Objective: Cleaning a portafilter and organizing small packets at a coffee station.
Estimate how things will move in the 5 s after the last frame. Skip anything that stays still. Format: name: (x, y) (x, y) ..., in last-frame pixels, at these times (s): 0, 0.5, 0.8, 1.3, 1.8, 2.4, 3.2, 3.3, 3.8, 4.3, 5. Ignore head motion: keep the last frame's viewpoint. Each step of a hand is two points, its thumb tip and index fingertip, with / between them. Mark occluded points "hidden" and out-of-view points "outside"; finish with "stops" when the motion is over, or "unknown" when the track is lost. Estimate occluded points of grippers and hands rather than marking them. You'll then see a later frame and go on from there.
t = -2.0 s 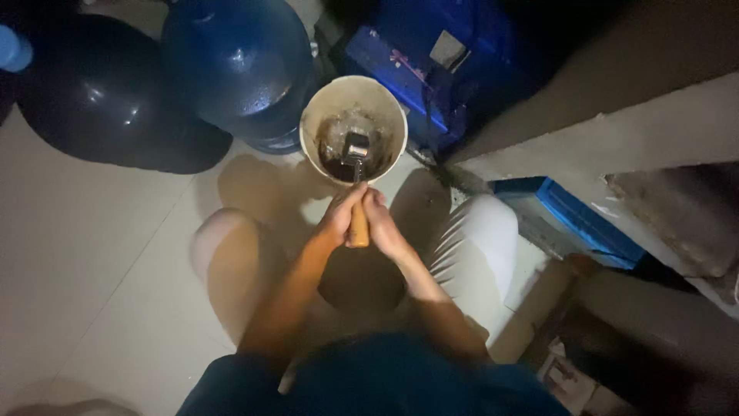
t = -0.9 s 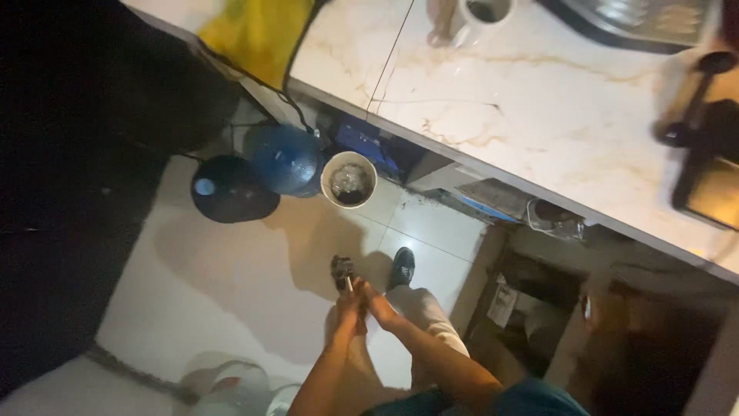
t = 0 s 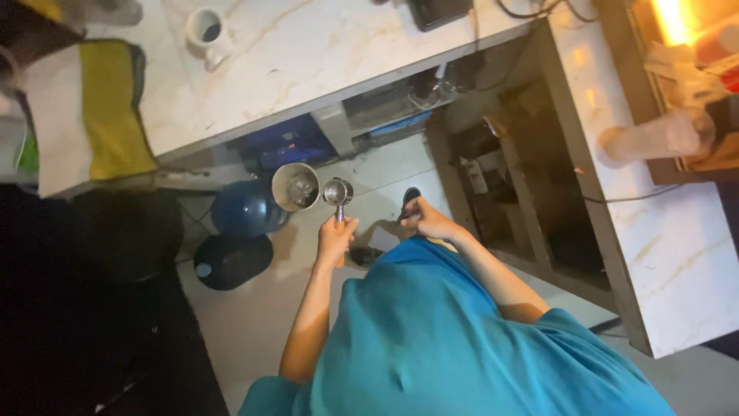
steel portafilter with wooden handle: (339, 208) (429, 154) (470, 112) (525, 79) (584, 80) (633, 68) (618, 63) (611, 65) (613, 72) (625, 88) (643, 80)
white paper tissues: hidden hidden hidden hidden hidden hidden (715, 69) (698, 52) outside outside (663, 107)
left hand: (356, 221)/(351, 222) (431, 173)/(425, 168) (471, 133)/(464, 127) (521, 99)/(514, 95) (580, 100)/(572, 96) (632, 86)/(622, 85) (619, 77)/(608, 81) (613, 81)/(602, 85) (616, 87)/(605, 91) (624, 104)/(614, 108) (650, 117)/(639, 97)
right hand: (400, 224)/(406, 209) (471, 167)/(475, 163) (516, 131)/(517, 128) (567, 118)/(566, 116) (658, 111)/(663, 107) outside (719, 48)/(718, 41) (723, 31)/(727, 32) outside outside (675, 112)/(674, 106)

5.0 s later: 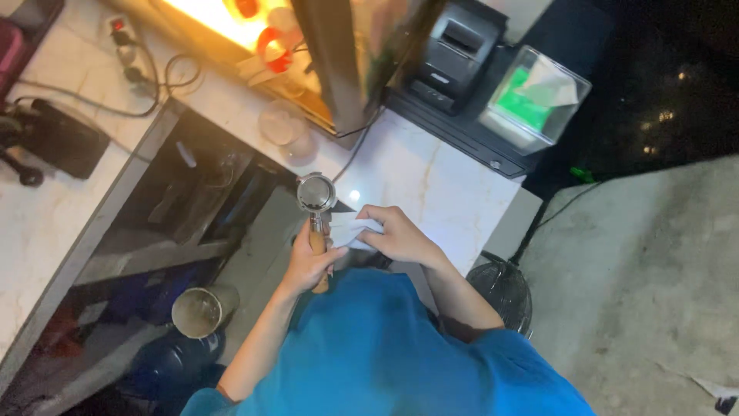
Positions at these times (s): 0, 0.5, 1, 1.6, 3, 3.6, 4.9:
steel portafilter with wooden handle: (316, 216) (233, 233) (93, 314) (2, 346) outside outside outside
white paper tissues: (352, 230) (284, 226) (135, 302) outside outside outside outside
left hand: (348, 246)/(329, 228) (278, 249)/(255, 245) (135, 310)/(121, 314) (30, 337)/(26, 343) outside outside outside
right hand: (363, 233)/(356, 230) (291, 255)/(296, 222) (127, 317)/(135, 316) outside outside outside outside

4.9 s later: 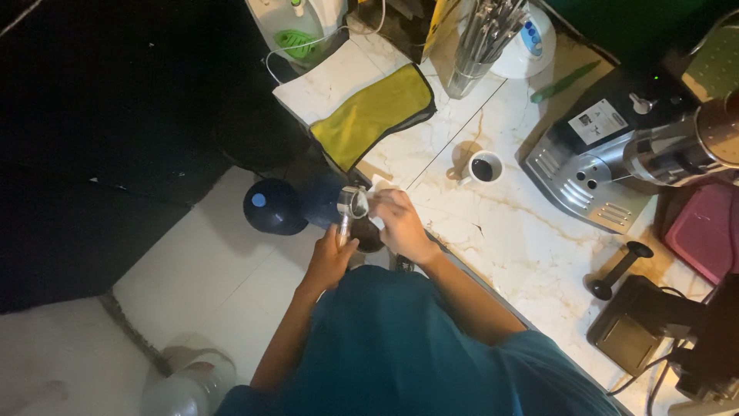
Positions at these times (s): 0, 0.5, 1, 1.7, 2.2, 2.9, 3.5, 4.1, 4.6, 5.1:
steel portafilter with wooden handle: (348, 218) (352, 216) (353, 213) (351, 212) (352, 213) (337, 213) (334, 222) (330, 223) (328, 219) (359, 231)
white paper tissues: (379, 196) (372, 205) (369, 208) (368, 230) (377, 223) (376, 216) (371, 234) (369, 232) (374, 222) (373, 209)
left hand: (356, 241)/(350, 237) (363, 240)/(353, 234) (366, 237)/(355, 228) (359, 238)/(353, 231) (362, 241)/(352, 235) (354, 230)/(346, 231) (361, 240)/(345, 220) (356, 237)/(345, 232) (352, 232)/(342, 229) (373, 249)/(367, 243)
right hand: (386, 209)/(369, 218) (378, 208)/(363, 208) (378, 212)/(375, 207) (372, 216)/(362, 209) (383, 214)/(372, 207) (382, 216)/(377, 214) (377, 227)/(368, 218) (358, 244)/(365, 230) (380, 220)/(378, 219) (371, 213)/(362, 210)

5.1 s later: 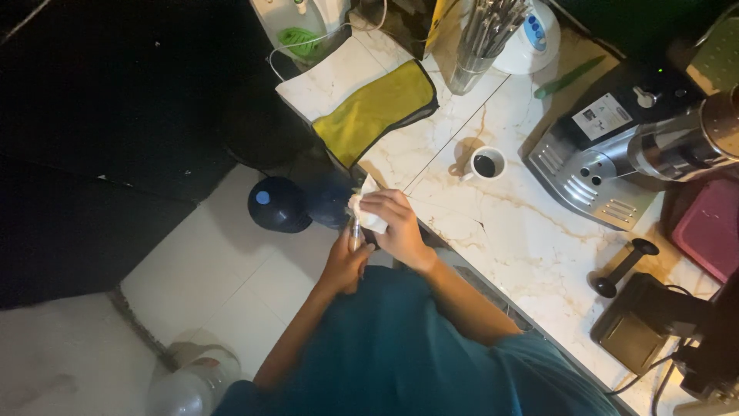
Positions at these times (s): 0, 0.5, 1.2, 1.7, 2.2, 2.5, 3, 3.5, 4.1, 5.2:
white paper tissues: (368, 206) (364, 205) (367, 198) (369, 191) (361, 202) (362, 197) (355, 196) (362, 194) (358, 198) (370, 194)
left hand: (370, 245)/(364, 239) (367, 244)/(365, 234) (366, 243)/(358, 238) (362, 239)/(357, 233) (359, 239)/(352, 237) (362, 243)/(358, 235) (359, 238)/(352, 233) (359, 242)/(353, 237) (357, 238)/(352, 226) (363, 242)/(356, 237)
right hand: (367, 210)/(358, 207) (357, 220)/(359, 213) (355, 226)/(364, 204) (358, 223)/(363, 193) (353, 223)/(353, 200) (353, 222)/(352, 195) (351, 224)/(350, 206) (356, 222)/(354, 203) (352, 226)/(357, 206) (358, 226)/(367, 202)

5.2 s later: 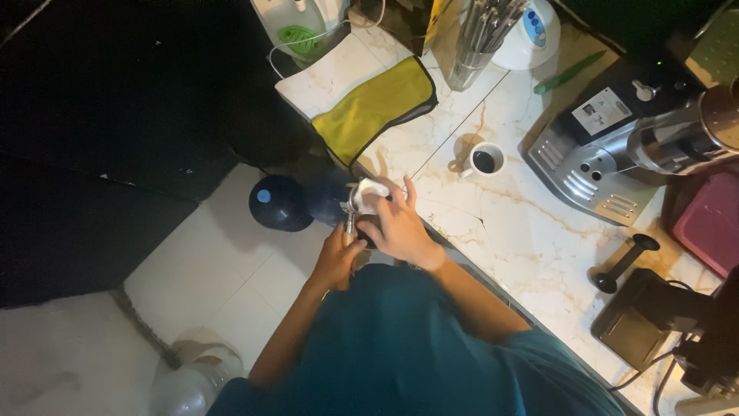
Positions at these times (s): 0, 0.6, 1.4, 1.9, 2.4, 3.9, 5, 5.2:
steel portafilter with wooden handle: (351, 217) (346, 218) (348, 217) (352, 217) (350, 215) (343, 218) (320, 204) (319, 206)
white paper tissues: (368, 193) (356, 192) (363, 191) (370, 192) (369, 188) (359, 189) (363, 196) (352, 207)
left hand: (363, 241)/(356, 237) (361, 240)/(356, 234) (363, 241)/(357, 236) (364, 241)/(360, 228) (360, 242)/(359, 230) (357, 242)/(354, 230) (340, 215)/(329, 209) (343, 214)/(328, 207)
right hand: (357, 225)/(365, 201) (348, 220)/(346, 209) (347, 221)/(354, 202) (351, 222)/(358, 200) (350, 221)/(358, 204) (344, 226)/(349, 212) (379, 194)/(365, 188) (365, 203)/(359, 201)

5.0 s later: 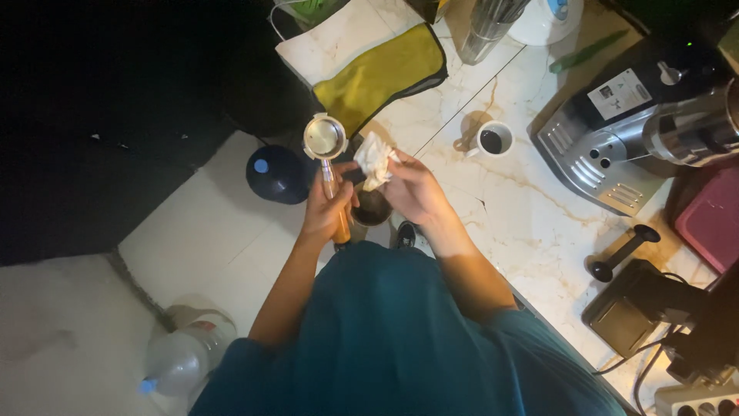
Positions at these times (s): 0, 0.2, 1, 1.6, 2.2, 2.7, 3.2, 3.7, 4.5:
steel portafilter with wooden handle: (328, 168) (328, 169) (314, 157) (305, 160) (316, 170) (313, 178) (316, 179) (311, 183) (307, 181)
white paper tissues: (374, 161) (361, 171) (364, 167) (358, 166) (355, 182) (356, 187) (357, 189) (353, 196) (359, 204)
left hand: (348, 180)/(337, 174) (352, 178)/(337, 171) (343, 177)/(322, 170) (343, 173)/(324, 168) (348, 184)/(332, 179) (348, 192)/(333, 187) (351, 196)/(334, 190) (343, 200)/(326, 194) (343, 207)/(321, 190)
right hand: (390, 159)/(376, 152) (375, 167)/(370, 166) (380, 157)/(372, 153) (382, 165)/(382, 141) (384, 176)/(379, 141) (369, 219)/(365, 161) (384, 192)/(368, 150) (372, 181)/(354, 180) (358, 201)/(361, 196)

